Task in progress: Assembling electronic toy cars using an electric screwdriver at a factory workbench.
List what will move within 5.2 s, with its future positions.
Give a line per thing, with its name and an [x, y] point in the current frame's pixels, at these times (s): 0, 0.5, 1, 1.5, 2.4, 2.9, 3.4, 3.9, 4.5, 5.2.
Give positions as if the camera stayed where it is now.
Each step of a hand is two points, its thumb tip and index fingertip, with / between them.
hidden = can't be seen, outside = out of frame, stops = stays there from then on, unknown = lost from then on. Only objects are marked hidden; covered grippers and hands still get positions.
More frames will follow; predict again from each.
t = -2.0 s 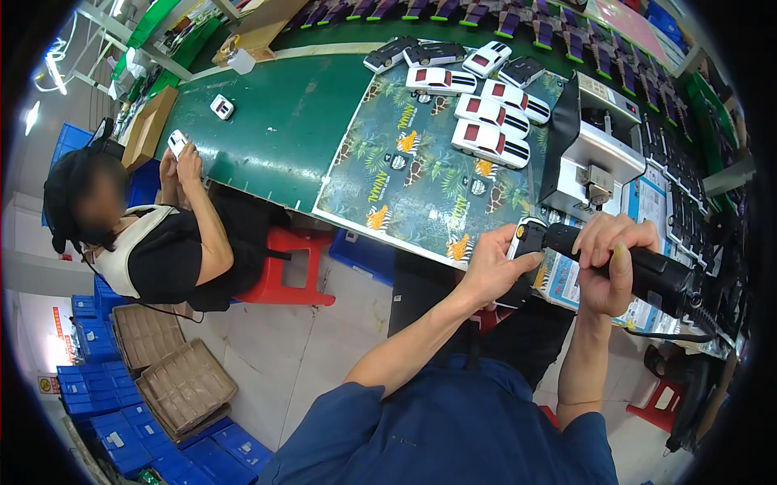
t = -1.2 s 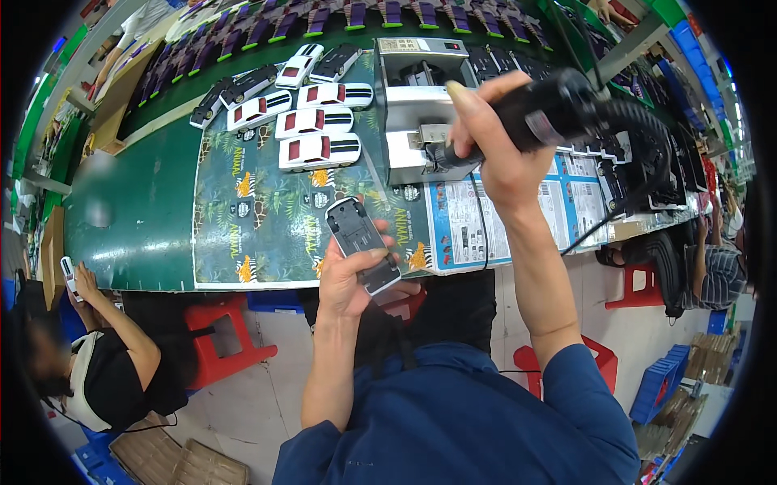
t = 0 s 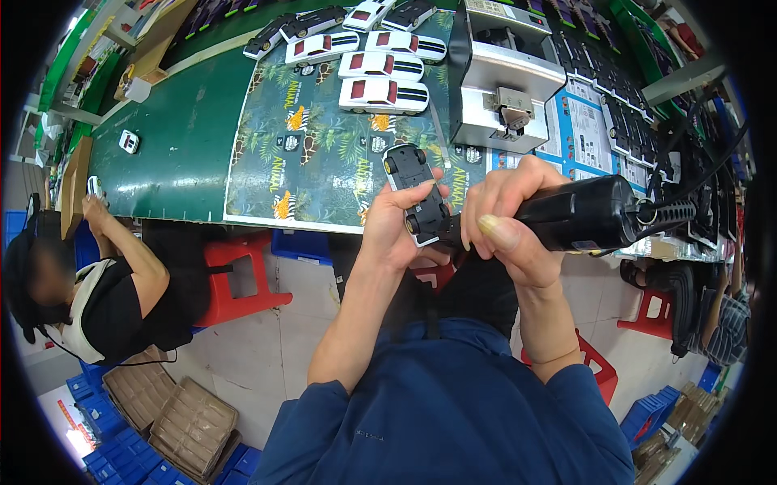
black electric screwdriver: [552, 218] [594, 248] [522, 183] [482, 188] [516, 187] [583, 217] [679, 302] [680, 294] [642, 129] [604, 105]
white toy car with black underside: [416, 194] [389, 199] [227, 175] [249, 160] [247, 153] [137, 131] stops
white toy car with black underside: hidden hidden hidden hidden hidden hidden [628, 133] [613, 133] [416, 187] [419, 191]
left hand: [429, 184]/[424, 161] [418, 175]/[433, 172] [287, 124]/[350, 115] [327, 174]/[318, 122] [305, 161]/[316, 128] [324, 197]/[319, 156] [610, 159]/[600, 134] [613, 141]/[595, 121] [397, 162]/[410, 161] [418, 174]/[424, 166]
right hand: [478, 225]/[505, 216] [533, 274]/[543, 249] [591, 152]/[551, 141] [563, 140]/[520, 142] [579, 144]/[550, 143] [628, 191]/[609, 187] [686, 309]/[678, 292] [686, 299]/[680, 282] [620, 81]/[625, 84] [551, 68]/[564, 77]

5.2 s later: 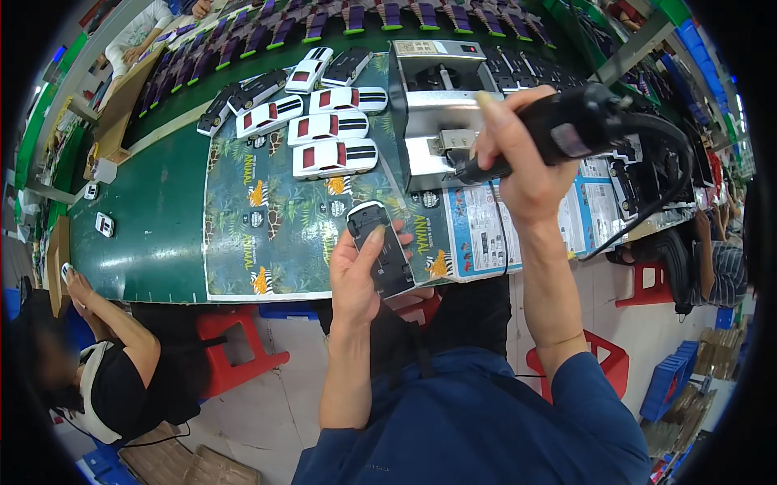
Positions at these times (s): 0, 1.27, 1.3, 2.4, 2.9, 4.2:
black electric screwdriver: [543, 133] [502, 191] [500, 190] [566, 215] [572, 233] [553, 289]
white toy car with black underside: [381, 250] [394, 261] [394, 260] [385, 255] [374, 264] [392, 257]
left hand: [378, 231]/[383, 220] [402, 238]/[401, 222] [403, 238]/[402, 222] [380, 228]/[380, 217] [376, 263]/[370, 217] [401, 243]/[382, 216]
right hand: [483, 110]/[498, 114] [438, 181]/[455, 174] [432, 182]/[450, 177] [590, 193]/[564, 182] [553, 224]/[550, 217] [563, 281]/[555, 257]

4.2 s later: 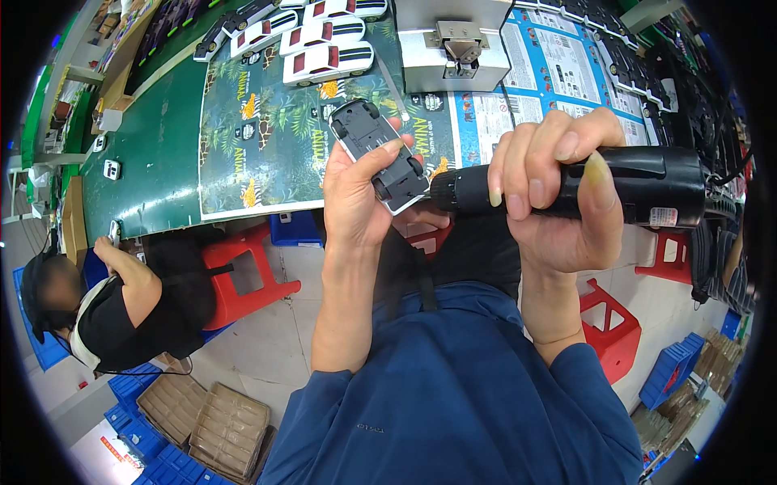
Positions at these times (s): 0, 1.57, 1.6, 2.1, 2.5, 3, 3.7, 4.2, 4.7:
black electric screwdriver: [571, 188] [537, 132] [538, 128] [562, 132] [571, 141] [567, 142] [573, 146] stops
white toy car with black underside: [380, 156] [96, 234] [84, 246] [91, 227] [79, 245] [91, 235] [86, 234] [97, 218] [101, 209]
left hand: [395, 146]/[376, 118] [296, 140]/[282, 105] [286, 146]/[266, 105] [279, 136]/[239, 98] [223, 171]/[179, 137] [204, 167]/[175, 160] [197, 170]/[181, 160] [191, 170]/[170, 165] [190, 171]/[172, 165]
right hand: [585, 176]/[573, 145] [588, 140]/[567, 113] [586, 127]/[567, 107] [569, 122]/[567, 119] [575, 123]/[575, 124] [570, 122]/[566, 127] [571, 120]/[569, 123] [565, 124]/[564, 123] [565, 126]/[564, 125]

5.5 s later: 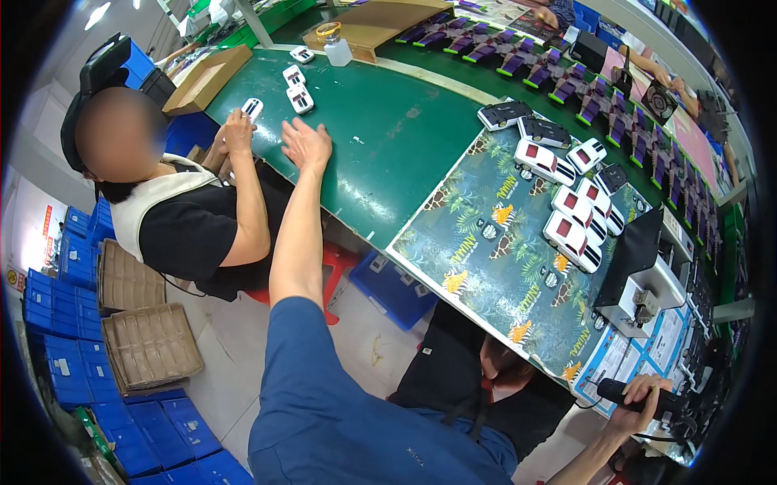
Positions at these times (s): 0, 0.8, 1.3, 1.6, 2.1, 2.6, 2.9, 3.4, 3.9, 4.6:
black electric screwdriver: [641, 398] [638, 398] [653, 407] [652, 423] hidden hidden hidden [696, 368] [698, 322] [667, 382]
white toy car with black underside: hidden hidden hidden hidden hidden [670, 405] [660, 420] [565, 353] [565, 356] [565, 363]
left hand: [321, 130]/[295, 121] [396, 219]/[374, 197] [390, 306]/[391, 305] [487, 371]/[485, 370] [661, 393]/[667, 380] [674, 406]/[677, 378] [666, 421]/[667, 407] [579, 342]/[578, 335] [581, 346]/[583, 337] [586, 353]/[587, 345]
right hand: [656, 387]/[652, 387] [643, 384]/[643, 384] [661, 392]/[658, 395] [659, 413]/[657, 414] [644, 484]/[652, 477] outside/[657, 478] unknown

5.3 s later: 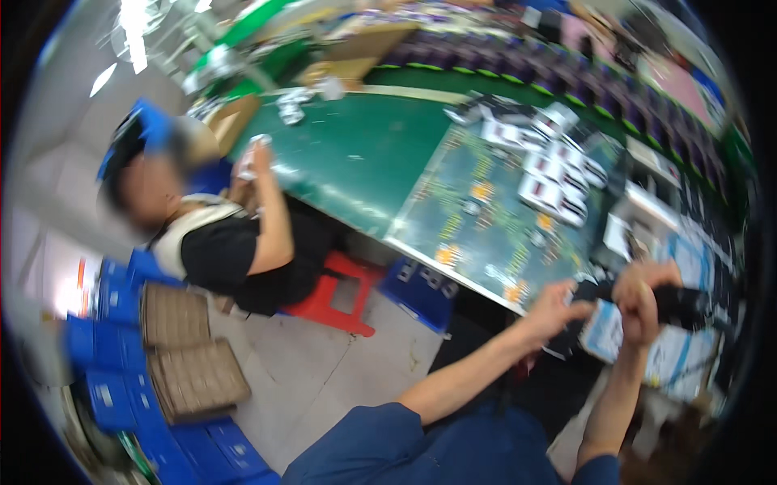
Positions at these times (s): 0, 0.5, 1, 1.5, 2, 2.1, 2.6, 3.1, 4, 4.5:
black electric screwdriver: [643, 301] [670, 303] [675, 298] [677, 320] [703, 267] [696, 259] [685, 297] [650, 315] [638, 331] [673, 347]
white toy car with black underside: [571, 318] [570, 303] [510, 275] [523, 285] [547, 284] [544, 285] [548, 278] [546, 278] [547, 280] [529, 236]
left hand: [592, 309]/[593, 301] [591, 291]/[591, 288] [523, 266]/[520, 243] [532, 280]/[535, 264] [552, 290]/[552, 256] [550, 290]/[549, 257] [551, 285]/[553, 251] [553, 284]/[553, 254] [551, 271]/[554, 253] [524, 221]/[538, 224]
right hand: [639, 286]/[641, 291] [684, 293]/[678, 289] [691, 276]/[684, 280] [698, 309]/[704, 305] [691, 233]/[695, 237] [679, 225]/[681, 232] [697, 273]/[689, 265] [632, 302]/[634, 301] [595, 336]/[609, 324] [675, 335]/[679, 331]

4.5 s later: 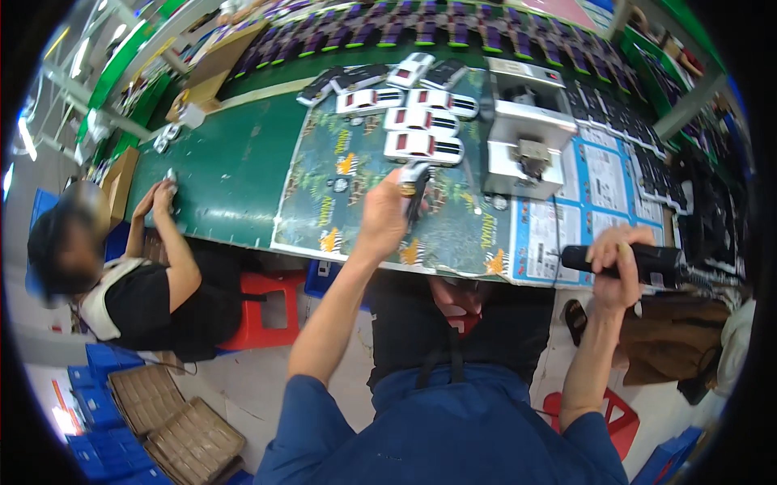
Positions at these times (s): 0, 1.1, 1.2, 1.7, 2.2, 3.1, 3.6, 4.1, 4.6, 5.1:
black electric screwdriver: [622, 261] [661, 288] [670, 300] [682, 304] [666, 287] [597, 144] [604, 201] [579, 207] [567, 210] [633, 209]
white toy car with black underside: [413, 194] [216, 165] stops
white toy car with black underside: hidden hidden hidden [626, 165] [614, 199] [463, 245] [473, 252] [477, 258] [475, 258] [454, 241]
left hand: [399, 181]/[424, 179] [500, 263]/[508, 244] [565, 246]/[574, 225] [630, 168]/[609, 152] [621, 210]/[611, 182] [473, 230]/[472, 222] [487, 241]/[486, 222] [494, 247]/[493, 232] [493, 248]/[492, 237] [459, 227]/[456, 203]
right hand: [619, 248]/[623, 242] [650, 285]/[655, 277] [661, 298]/[662, 288] [681, 309]/[680, 291] [696, 278]/[687, 272] [557, 113]/[569, 126] [618, 176]/[601, 176] [533, 195]/[547, 188] [513, 209]/[533, 202] [644, 186]/[632, 182]

